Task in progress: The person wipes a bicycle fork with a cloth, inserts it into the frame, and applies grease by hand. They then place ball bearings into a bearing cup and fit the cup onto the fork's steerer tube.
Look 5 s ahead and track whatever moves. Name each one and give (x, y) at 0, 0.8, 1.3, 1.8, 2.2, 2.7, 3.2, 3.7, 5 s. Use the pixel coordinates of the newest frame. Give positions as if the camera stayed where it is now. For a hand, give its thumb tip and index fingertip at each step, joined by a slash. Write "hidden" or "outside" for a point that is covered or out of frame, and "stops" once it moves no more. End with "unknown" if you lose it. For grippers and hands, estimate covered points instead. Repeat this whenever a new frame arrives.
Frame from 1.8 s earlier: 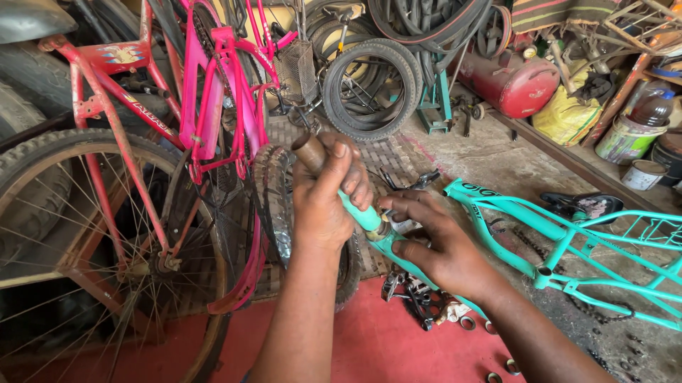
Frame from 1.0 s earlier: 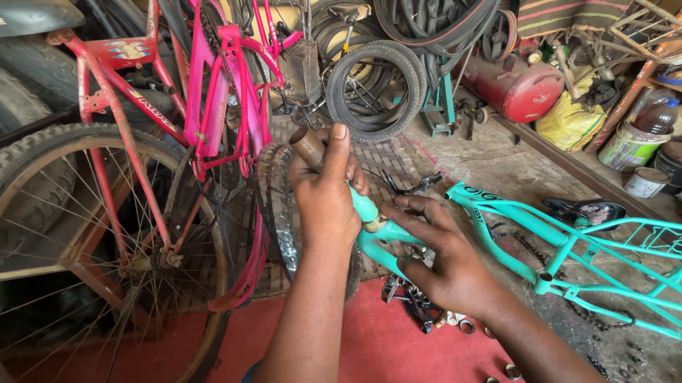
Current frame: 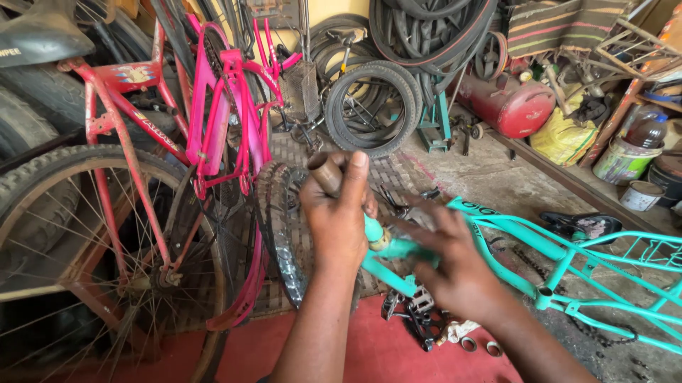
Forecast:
turquoise bicycle fork: (379, 244) (374, 242) (363, 230) (367, 240) (367, 241) (362, 250) (359, 259) (376, 260) (454, 243)
left hand: (364, 158)/(358, 165) (453, 200)/(446, 193) (448, 199)/(447, 189) (453, 202)/(449, 190) (444, 197)/(441, 182) (432, 192)/(429, 175) (424, 187)/(416, 181) (376, 183)/(366, 189) (449, 179)/(441, 168)
right hand: (416, 266)/(392, 223) (457, 233)/(422, 204) (489, 218)/(466, 194) (473, 219)/(461, 160) (448, 246)/(435, 175) (434, 240)/(420, 170) (430, 227)/(417, 180) (495, 240)/(501, 226) (457, 264)/(466, 247)

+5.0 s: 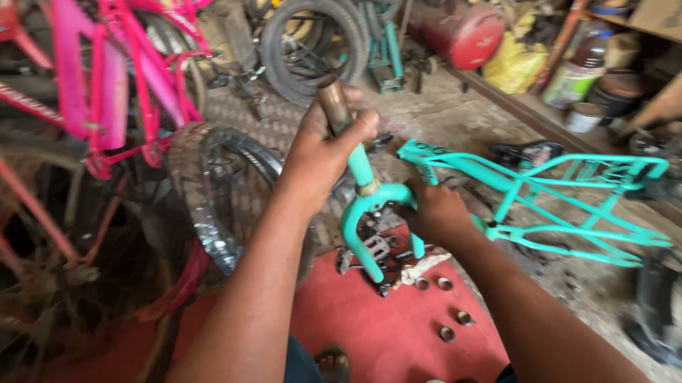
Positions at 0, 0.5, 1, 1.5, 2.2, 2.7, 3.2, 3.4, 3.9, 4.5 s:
turquoise bicycle fork: (370, 195) (290, 169) (275, 199) (270, 202) stops
small green plastic container: hidden hidden hidden hidden hidden (543, 370) (552, 336) (556, 320) (568, 278) (629, 248)
left hand: (366, 118)/(359, 106) (264, 132)/(233, 124) (238, 169)/(232, 176) (238, 178)/(238, 190) (447, 159)/(429, 154) (530, 237)/(516, 220) (539, 246)/(526, 227) (543, 250)/(528, 232) (536, 295)/(554, 239) (617, 287)/(609, 231)
right hand: (398, 212)/(408, 193) (372, 183)/(385, 152) (401, 180)/(411, 157) (408, 186)/(412, 161) (454, 169)/(466, 175) (539, 281)/(542, 266) outside/(506, 354) outside/(503, 361) (556, 284)/(568, 260) (662, 239)/(644, 207)

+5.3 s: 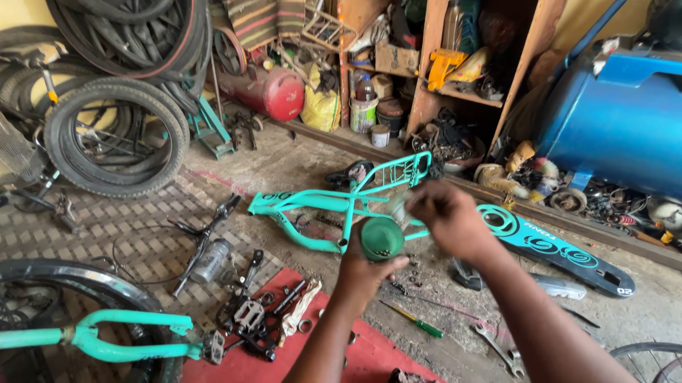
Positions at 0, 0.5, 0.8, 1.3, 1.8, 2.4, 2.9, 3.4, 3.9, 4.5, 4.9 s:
small green plastic container: (380, 238) (376, 256) (380, 267) (381, 260) (379, 256) (413, 228) (402, 347) (399, 352) (395, 357) stops
small clear plastic bag: (399, 205) (404, 274) (405, 300) (408, 330) stops
bunch of steel ball bearings: (380, 253) (382, 272) (380, 283) (382, 274) (375, 279) (363, 287) (362, 278) (377, 272) (384, 272) stops
left hand: (405, 260)/(381, 222) (376, 267)/(372, 250) (363, 266)/(376, 261) (362, 257)/(374, 251) (351, 247)/(377, 226) (322, 262)/(354, 230) (313, 257)/(349, 218) (318, 257)/(358, 214) (318, 254)/(362, 209) (325, 249)/(370, 205) (318, 257)/(368, 205)
right hand: (412, 207)/(411, 205) (405, 295)/(405, 293) (406, 325)/(411, 321) (405, 251)/(398, 247) (398, 272)/(392, 226) (438, 230)/(444, 212) (407, 353)/(414, 345) (462, 260)/(425, 252) (438, 259)/(405, 238) (439, 257)/(412, 237) (439, 259)/(412, 236)

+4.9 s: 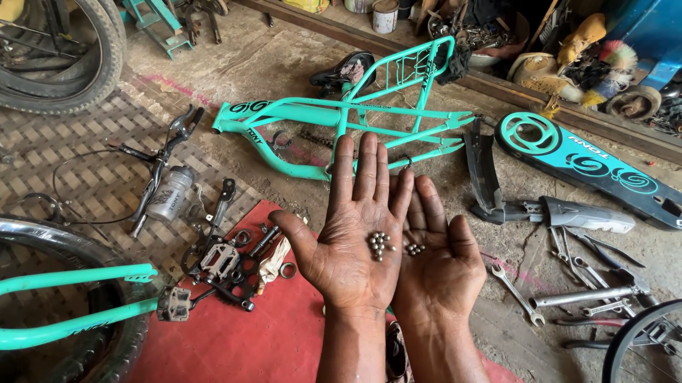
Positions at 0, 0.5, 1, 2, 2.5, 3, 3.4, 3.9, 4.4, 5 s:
bunch of steel ball bearings: (379, 245) (390, 249) (412, 253) (284, 272) (276, 264) (290, 263) (290, 276) (261, 275) (268, 285) (287, 293)
metal bearing cup: (337, 287) (337, 287) (337, 287) (337, 287) (351, 284) (283, 188) (253, 251) (240, 221) (249, 224) (270, 235)
left hand: (269, 221)/(347, 134) (268, 220)/(354, 134) (297, 206)/(372, 135) (262, 249)/(286, 237) (242, 245)/(269, 213) (253, 223)/(287, 188) (257, 217)/(283, 201) (225, 224)/(246, 173) (238, 226)/(257, 167) (264, 238)/(277, 177)
right hand: (462, 217)/(421, 180) (464, 218)/(423, 181) (456, 221)/(420, 186) (339, 245)/(344, 239) (344, 287)/(349, 278) (308, 206)/(296, 158) (296, 287)/(244, 207) (287, 312)/(265, 273) (302, 302)/(289, 270) (304, 263)/(272, 235)

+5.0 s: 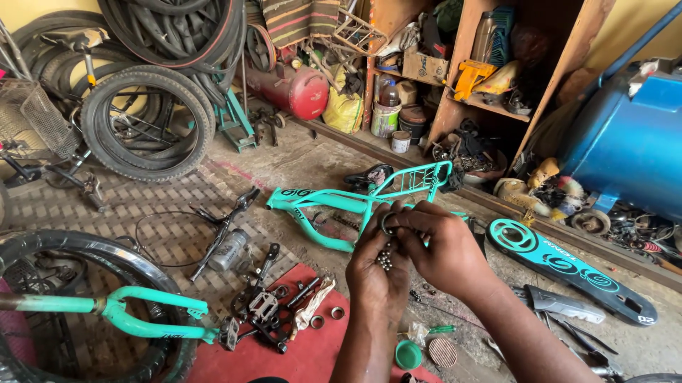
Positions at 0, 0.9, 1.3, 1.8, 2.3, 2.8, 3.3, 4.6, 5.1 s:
left hand: (379, 229)/(385, 205) (363, 220)/(378, 202) (370, 224)/(377, 204) (379, 224)/(384, 200) (377, 223)/(383, 201) (372, 222)/(381, 201) (378, 227)/(386, 205) (369, 222)/(384, 207) (366, 220)/(375, 201)
right hand: (401, 236)/(390, 222) (396, 267)/(379, 247) (395, 256)/(388, 243) (405, 235)/(394, 217) (406, 235)/(400, 220) (395, 265)/(384, 246) (399, 236)/(395, 224) (402, 240)/(399, 216) (390, 266)/(380, 247)

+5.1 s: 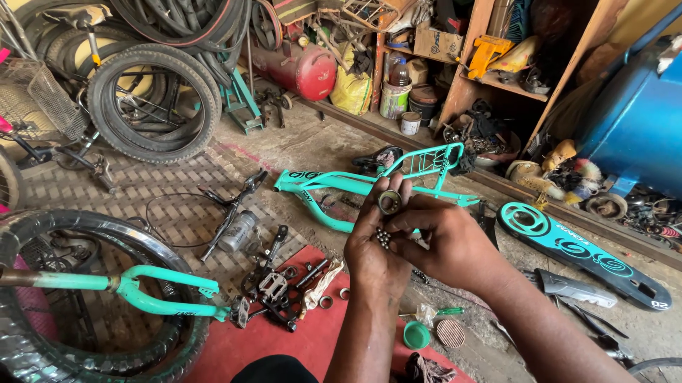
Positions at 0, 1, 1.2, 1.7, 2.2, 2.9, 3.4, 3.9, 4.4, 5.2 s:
left hand: (374, 201)/(383, 181) (381, 205)/(394, 183) (379, 205)/(391, 185) (379, 205)/(392, 185) (374, 202)/(384, 178) (375, 206)/(388, 183) (381, 206)/(394, 184) (382, 209)/(396, 188) (370, 201)/(384, 179) (380, 203)/(394, 184)
right hand: (399, 248)/(388, 228) (411, 224)/(401, 205) (416, 223)/(408, 210) (408, 230)/(398, 209) (398, 251)/(388, 232) (400, 238)/(397, 225) (411, 221)/(403, 206) (403, 226)/(410, 196) (401, 254)/(395, 236) (413, 216)/(404, 204)

